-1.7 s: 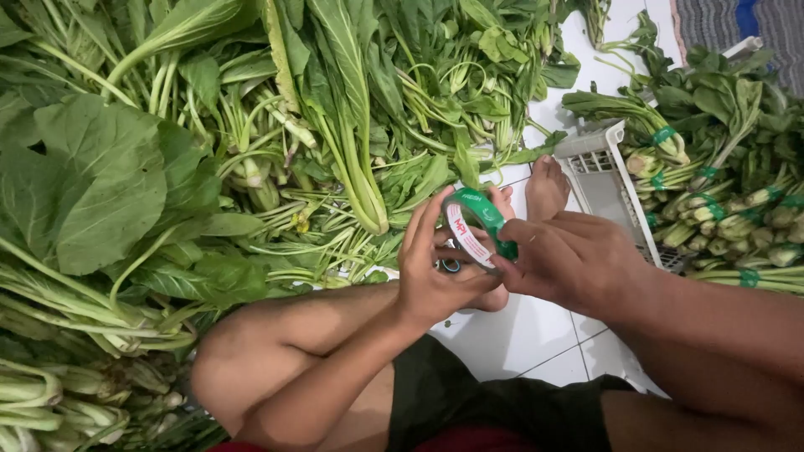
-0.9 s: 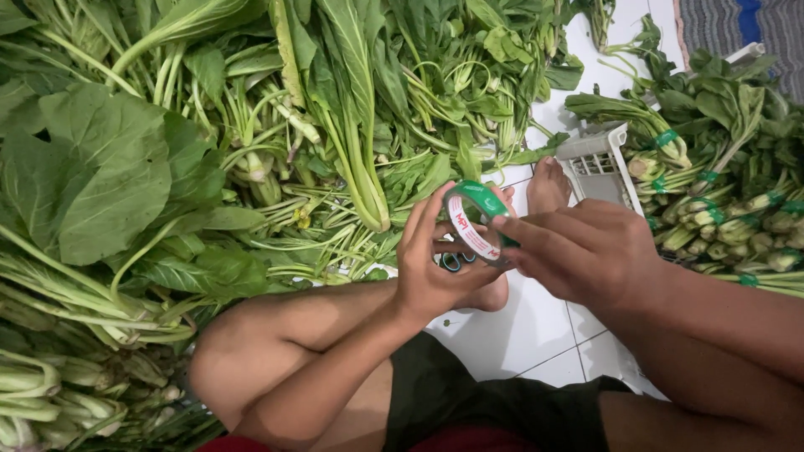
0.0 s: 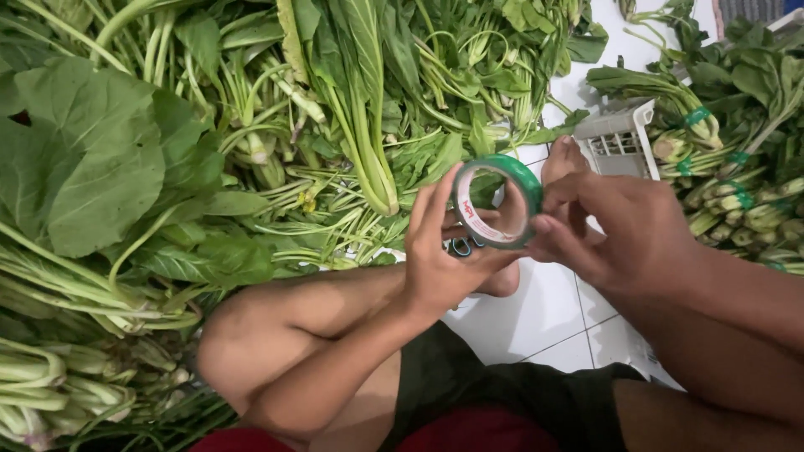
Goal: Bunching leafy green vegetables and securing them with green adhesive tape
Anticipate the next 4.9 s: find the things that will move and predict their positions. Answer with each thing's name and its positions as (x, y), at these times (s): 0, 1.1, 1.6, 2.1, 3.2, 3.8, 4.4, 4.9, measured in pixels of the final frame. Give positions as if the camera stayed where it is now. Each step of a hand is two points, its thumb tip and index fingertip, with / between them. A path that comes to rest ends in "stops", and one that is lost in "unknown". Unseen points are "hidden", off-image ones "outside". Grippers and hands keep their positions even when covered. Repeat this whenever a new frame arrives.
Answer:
green tape roll: (498, 202) (506, 232) (507, 230) (499, 220) (486, 207) (492, 208) (488, 200) (514, 199)
left hand: (524, 244)/(459, 165) (512, 263)/(460, 189) (515, 272)/(468, 179) (511, 265)/(457, 174) (504, 255)/(454, 174) (506, 259)/(464, 174) (503, 249)/(465, 180) (384, 164)/(352, 191)
right hand: (542, 223)/(555, 200) (569, 248)/(562, 239) (593, 240)/(580, 225) (582, 224)/(577, 217) (541, 221)/(540, 189) (553, 204)/(548, 185) (551, 210)/(550, 192) (565, 223)/(567, 202)

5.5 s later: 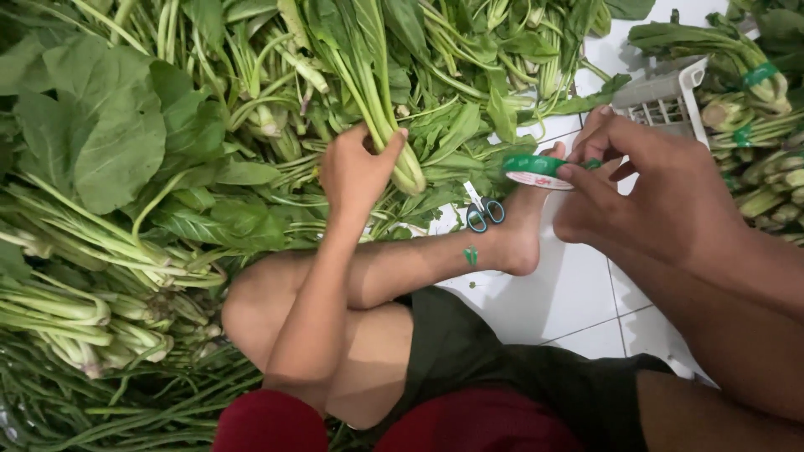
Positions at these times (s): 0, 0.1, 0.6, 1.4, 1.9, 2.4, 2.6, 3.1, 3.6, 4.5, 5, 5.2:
green tape roll: (540, 171) (537, 175) (502, 219) (468, 227) (472, 216) (480, 229) (477, 230) (471, 232) (467, 230) (465, 207) (465, 172) (464, 182)
long pale-stemmed bunch of greens: (362, 69) (362, 72) (380, 66) (394, 68) (405, 73) (420, 85) (419, 91) (411, 87) (405, 82) (423, 77) (435, 71) (436, 73)
left hand: (399, 136)/(384, 143) (407, 140)/(395, 136) (429, 144)/(441, 115) (487, 182)/(472, 125) (503, 223)/(488, 135) (500, 216)/(508, 153) (498, 214)/(509, 156) (498, 202)/(503, 149) (496, 197)/(499, 141) (486, 209)/(490, 148) (481, 185)/(476, 147) (485, 187)/(484, 156)
right hand: (578, 182)/(591, 167) (579, 182)/(589, 170) (543, 231)/(539, 217) (505, 216)/(514, 198) (523, 189)/(533, 185) (549, 169)/(548, 167) (543, 176)/(540, 172) (538, 182)/(530, 169) (509, 205)/(510, 152) (527, 207)/(518, 145) (531, 199)/(517, 136) (524, 201)/(513, 140)

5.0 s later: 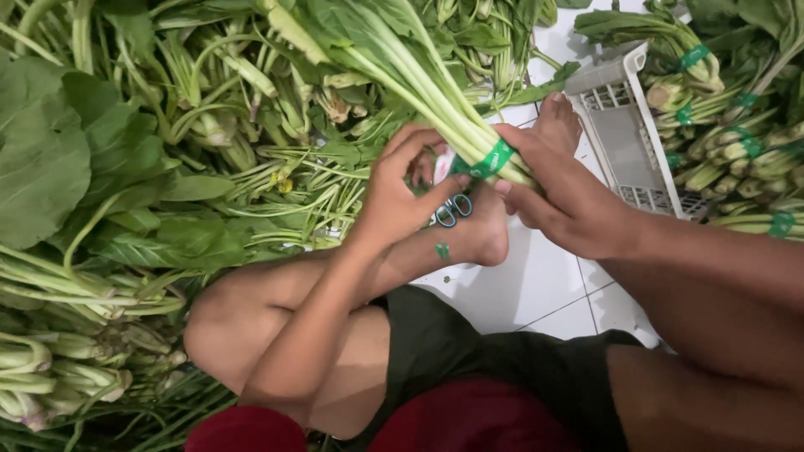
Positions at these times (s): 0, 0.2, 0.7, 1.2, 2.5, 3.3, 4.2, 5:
green tape roll: (442, 169) (442, 180) (448, 197) hidden (498, 164) (485, 162) (419, 187) (406, 195)
long pale-stemmed bunch of greens: (404, 69) (406, 71) (393, 82) (376, 90) (371, 101) (367, 98) (356, 101) (352, 103)
left hand: (458, 182)/(452, 144) (462, 184)/(460, 153) (450, 191)/(456, 178) (451, 176)/(458, 162) (449, 185)/(451, 174) (412, 178)/(375, 139) (391, 168)/(401, 172) (368, 162)/(394, 179)
right hand: (508, 193)/(491, 131) (502, 195)/(487, 135) (492, 204)/(475, 145) (482, 217)/(459, 156) (530, 175)/(517, 145) (524, 195)/(488, 135) (490, 119)/(485, 103) (462, 227)/(466, 208)

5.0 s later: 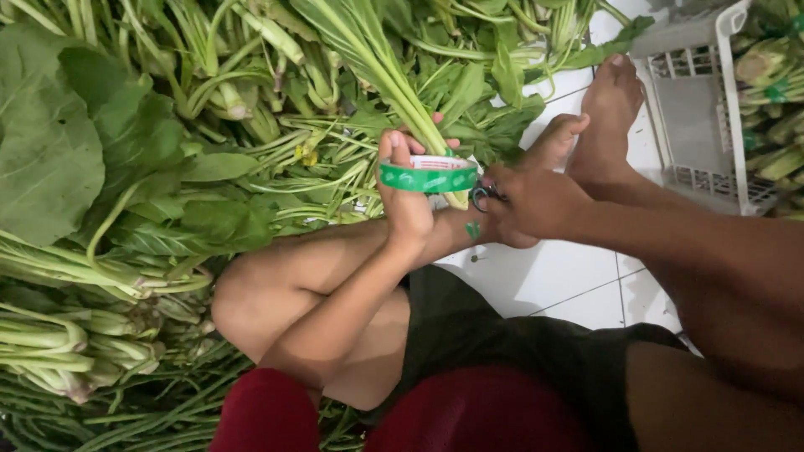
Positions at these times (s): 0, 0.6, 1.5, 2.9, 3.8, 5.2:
green tape roll: (427, 173) (388, 175) (388, 144) (380, 120) (469, 138) outside
black and blue scissors: (482, 190) (522, 161) (529, 231) (499, 186) (528, 100) outside
long pale-stemmed bunch of greens: (371, 63) (359, 51) (366, 44) (345, 37) outside outside
left hand: (386, 134)/(414, 153) (343, 130)/(407, 147) (356, 128)/(419, 123) (409, 135)/(433, 123) (469, 154)/(456, 105) outside
right hand: (483, 206)/(489, 184) (526, 187)/(520, 164) (550, 243)/(526, 271) (503, 219)/(500, 170) (489, 149)/(495, 119) outside

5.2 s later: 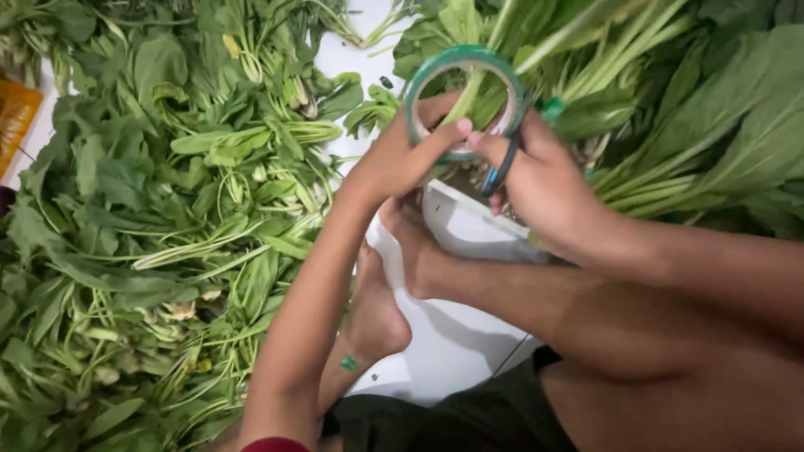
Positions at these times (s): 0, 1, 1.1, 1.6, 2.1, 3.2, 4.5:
green tape roll: (464, 104) (400, 213) (382, 235) (264, 281) (224, 292) (290, 302) (312, 302)
black and blue scissors: (507, 153) (516, 162) (500, 174) (454, 211) (413, 254) (340, 299) (340, 299)
long pale-stemmed bunch of greens: (521, 44) (523, 109) stops
left hand: (461, 129)/(482, 116) (362, 268)/(342, 204) (386, 311)/(318, 220) (296, 311)/(237, 251) (252, 314)/(202, 264) (175, 272)/(172, 260) (124, 323)/(77, 303)
right hand: (473, 133)/(472, 122) (438, 221)/(437, 227) (416, 240)/(418, 248) (365, 311)/(379, 293) (340, 319)/(334, 288) (303, 306)/(315, 294) (323, 306)/(342, 292)

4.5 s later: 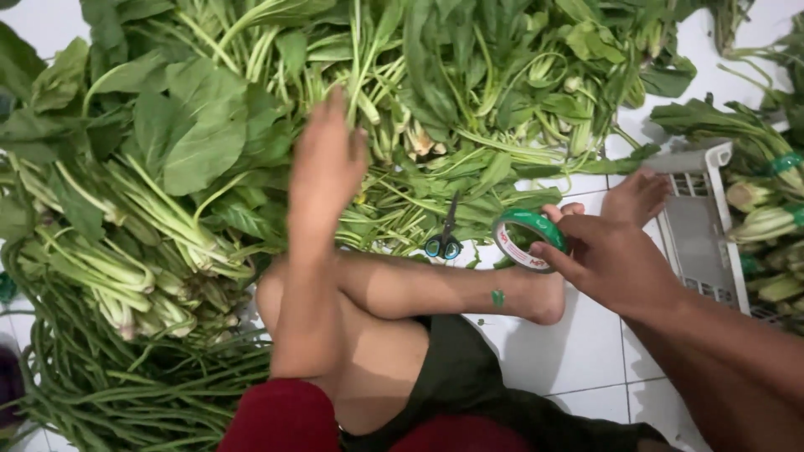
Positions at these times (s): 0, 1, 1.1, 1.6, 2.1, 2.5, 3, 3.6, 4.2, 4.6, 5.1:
green tape roll: (529, 240) (517, 243) (516, 244) (505, 229) (327, 264) (298, 282) (322, 265) (317, 246) (503, 166) (584, 189) (571, 184)
single leafy green stalk: (363, 56) (348, 69) (366, 66) hidden hidden hidden hidden hidden hidden hidden hidden
leafy greens with a bent stem: (153, 195) (153, 195) (153, 195) (153, 195) (153, 195) (132, 196) (87, 216) (198, 252) (400, 52) (524, 110) (491, 112)
left hand: (356, 137)/(335, 87) (361, 110)/(359, 101) (370, 122)/(367, 109) (405, 172)/(369, 115) (140, 271)/(119, 271) (175, 231)/(153, 238) (108, 281)/(100, 268) (302, 341)/(255, 297) (419, 121)/(452, 84) (555, 243)/(572, 142) (550, 211)/(538, 149)
right hand: (547, 253)/(566, 252) (533, 252)/(549, 253) (534, 253)/(554, 256) (529, 247)/(545, 246) (336, 264)/(320, 230) (305, 278)/(293, 248) (326, 261)/(327, 235) (321, 256)/(330, 237) (559, 162)/(537, 98) (653, 165)/(619, 158) (590, 205)/(589, 152)

